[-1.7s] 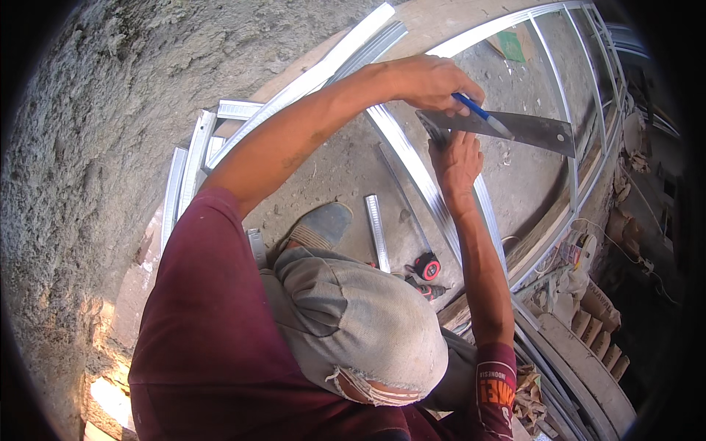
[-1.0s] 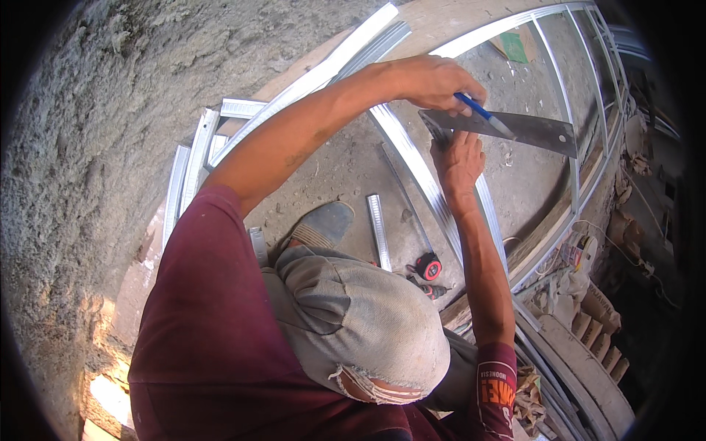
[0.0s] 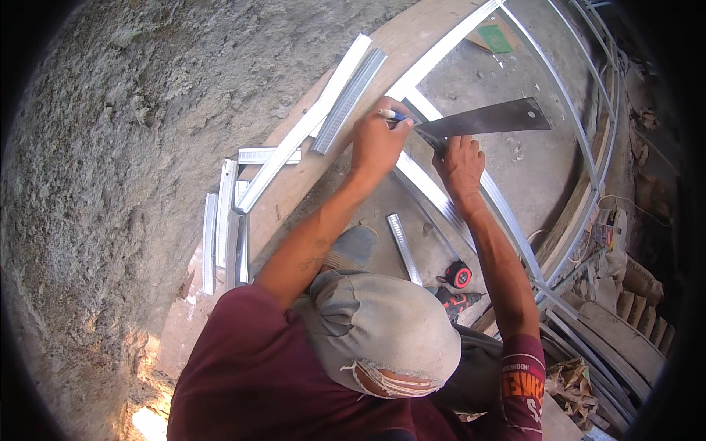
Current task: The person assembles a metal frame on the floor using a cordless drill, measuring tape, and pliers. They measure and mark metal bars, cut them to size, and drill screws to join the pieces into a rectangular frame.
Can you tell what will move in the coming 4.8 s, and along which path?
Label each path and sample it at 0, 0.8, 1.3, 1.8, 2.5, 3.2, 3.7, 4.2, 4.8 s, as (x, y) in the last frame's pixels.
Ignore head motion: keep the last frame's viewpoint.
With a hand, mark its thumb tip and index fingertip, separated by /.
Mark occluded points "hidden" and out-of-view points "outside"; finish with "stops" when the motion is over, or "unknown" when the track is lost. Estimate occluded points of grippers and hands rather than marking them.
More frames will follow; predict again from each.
steel try square: (481, 119) (479, 119) (480, 118) (483, 108) (416, 165) (350, 220) stops
blue marker pen: (398, 116) (399, 115) (388, 90) (457, 107) (325, 206) (341, 200) (346, 213) stops
orange-handled tin snips: hidden hidden hidden hidden (399, 292) (399, 292) (396, 291) (390, 282) (480, 191)
short silver metal channel: (280, 157) (280, 157) (280, 157) (280, 157) (280, 157) (280, 157) (280, 157) (281, 137) (478, 197)
left hand: (411, 122)/(402, 114) (410, 121)/(399, 114) (407, 88)/(402, 88) (488, 125)/(468, 106) (341, 212)/(322, 209) (334, 207)/(331, 195) (302, 167)/(300, 156) (274, 163)/(259, 141) (499, 217)/(487, 175)
right hand: (440, 156)/(452, 137) (440, 155)/(452, 133) (444, 151)/(451, 137) (435, 159)/(449, 132) (408, 257)/(406, 241) (454, 325)/(459, 321) (411, 299)/(411, 292) (395, 288)/(400, 280) (505, 217)/(488, 206)

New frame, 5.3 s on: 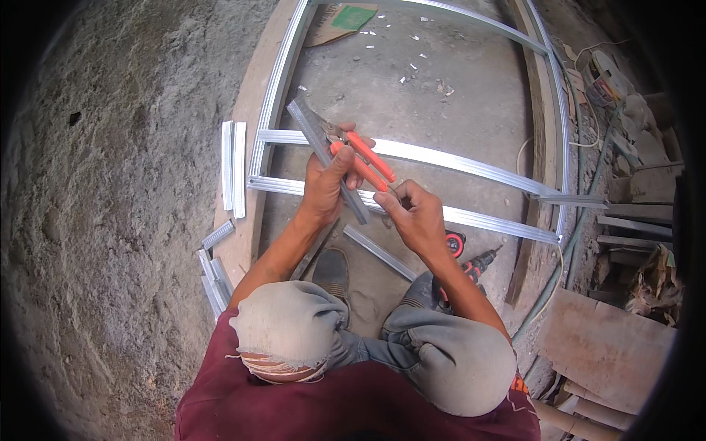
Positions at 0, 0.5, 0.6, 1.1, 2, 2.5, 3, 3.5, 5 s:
orange-handled tin snips: (353, 152) (400, 203) (411, 206) (436, 181) (418, 184) (367, 232) stops
short silver metal channel: (329, 161) (396, 198) (391, 199) (320, 159) (352, 139) (306, 134) (319, 133) (322, 137) (318, 140)
left hand: (347, 149)/(353, 128) (399, 247)/(407, 195) (396, 237)/(406, 182) (333, 186)/(349, 158) (336, 126)/(362, 129) (283, 114)/(324, 103) (296, 116)/(335, 113) (300, 118)/(335, 117) (293, 120)/(326, 110)
right hand: (378, 208)/(394, 181) (405, 240)/(379, 225) (414, 225)/(383, 226) (409, 205)/(412, 202) (389, 199)/(383, 196) (364, 259)/(361, 251) (356, 247)/(354, 244) (358, 241)/(350, 233) (361, 252)/(365, 222)

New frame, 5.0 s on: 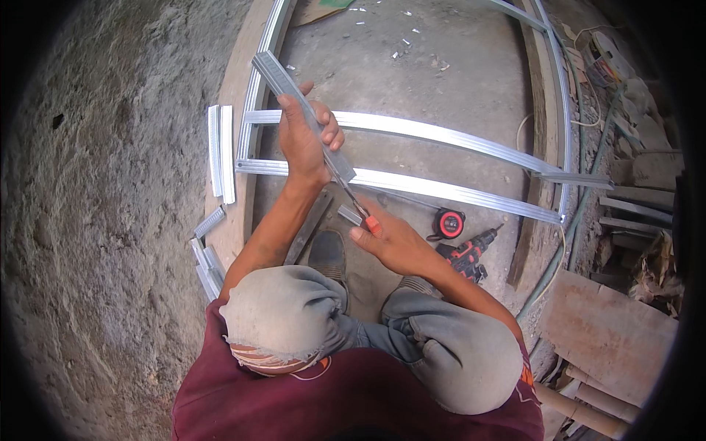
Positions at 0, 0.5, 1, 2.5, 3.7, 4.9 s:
orange-handled tin snips: (360, 207) (364, 212) (366, 208) (387, 237) (377, 234) (364, 186)
short silver metal channel: (303, 117) (292, 115) (311, 116) (388, 149) (398, 151) (292, 86)
left hand: (274, 97)/(311, 86) (260, 94)/(299, 84) (281, 90)/(323, 87) (393, 114)/(411, 153) (407, 129)/(408, 161) (283, 61)/(302, 74)
right hand: (353, 233)/(357, 202) (358, 228)/(347, 215) (362, 212)/(340, 211) (377, 252)/(379, 249) (377, 249)/(384, 241) (360, 204)/(377, 174)

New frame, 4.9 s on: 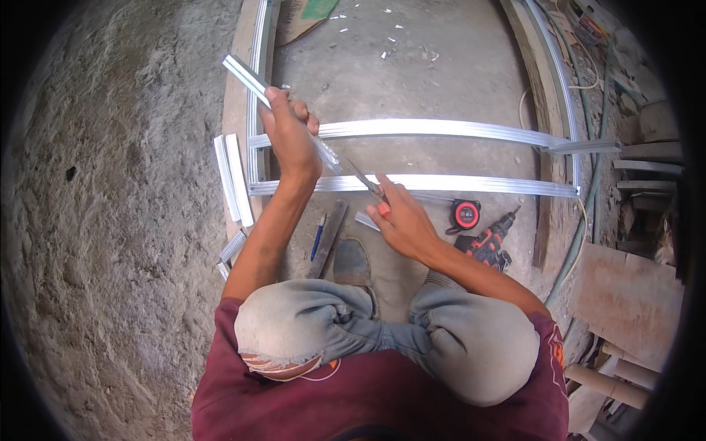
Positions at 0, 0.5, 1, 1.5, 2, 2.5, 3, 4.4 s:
orange-handled tin snips: (374, 191) (378, 185) (377, 264) stops
short silver metal channel: (281, 110) (283, 114) (314, 122) (400, 166) (405, 172) (401, 166) stops
red and black cordless drill: (488, 243) (488, 243) (488, 243) (484, 251) (493, 263) (567, 364) hidden hidden
left hand: (268, 89)/(290, 96) (276, 102)/(296, 103) (314, 112)/(322, 120) (397, 162)/(394, 157) (403, 167)/(402, 162) (260, 437)/(271, 434) unknown
right hand: (370, 210)/(383, 178) (376, 200)/(384, 181) (379, 279)/(379, 249) (474, 279)/(499, 248) (475, 288)/(509, 257) (544, 400)/(548, 375) unknown

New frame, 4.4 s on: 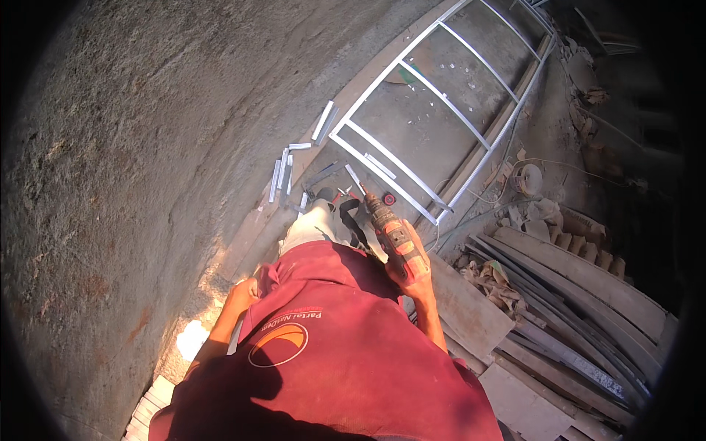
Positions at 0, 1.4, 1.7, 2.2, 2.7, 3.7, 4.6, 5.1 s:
short silver metal channel: (381, 165) (381, 165) (381, 165) (381, 165) (383, 167) (380, 161) (359, 146) (369, 142)
red and black cordless drill: (397, 239) (329, 190) (310, 163) (307, 151) (313, 160) (323, 165) (329, 153) (327, 153)
left hand: (254, 292)/(258, 289) (298, 188)/(308, 173) (285, 209)/(306, 189) (308, 170)/(306, 159) (313, 178)/(312, 168) (326, 175)/(325, 166) (341, 159)/(342, 147) (338, 159)/(338, 148)
right hand: (387, 265)/(406, 223) (326, 231)/(346, 185) (311, 202)/(326, 163) (357, 163)/(352, 156) (388, 176)/(392, 172) (388, 169)/(391, 162) (361, 145)/(365, 139) (358, 149)/(360, 143)

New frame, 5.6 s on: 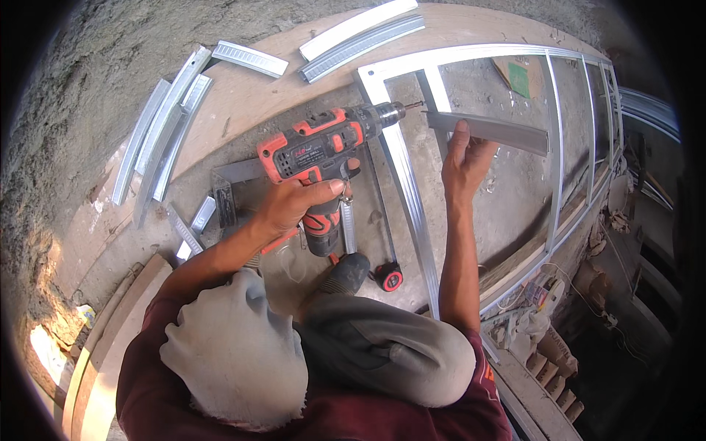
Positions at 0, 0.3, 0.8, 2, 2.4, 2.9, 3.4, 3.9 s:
short silver metal channel: (488, 130) (487, 130) (509, 119) (511, 134) (509, 124) (509, 121) stops
red and black cordless drill: (318, 149) (318, 155) (318, 155) (340, 166) (350, 161) (360, 153) stops
left hand: (335, 185)/(346, 162) (337, 188)/(349, 167) (339, 190)/(347, 161) (354, 201)/(355, 169) (360, 192)/(359, 169) (369, 187)/(362, 181) (370, 187)/(363, 166) (369, 191)/(366, 167)
right hand: (457, 124)/(472, 118) (454, 122)/(474, 117) (471, 115)/(499, 105) (460, 124)/(476, 118) (457, 118)/(475, 112) (460, 116)/(481, 108) stops

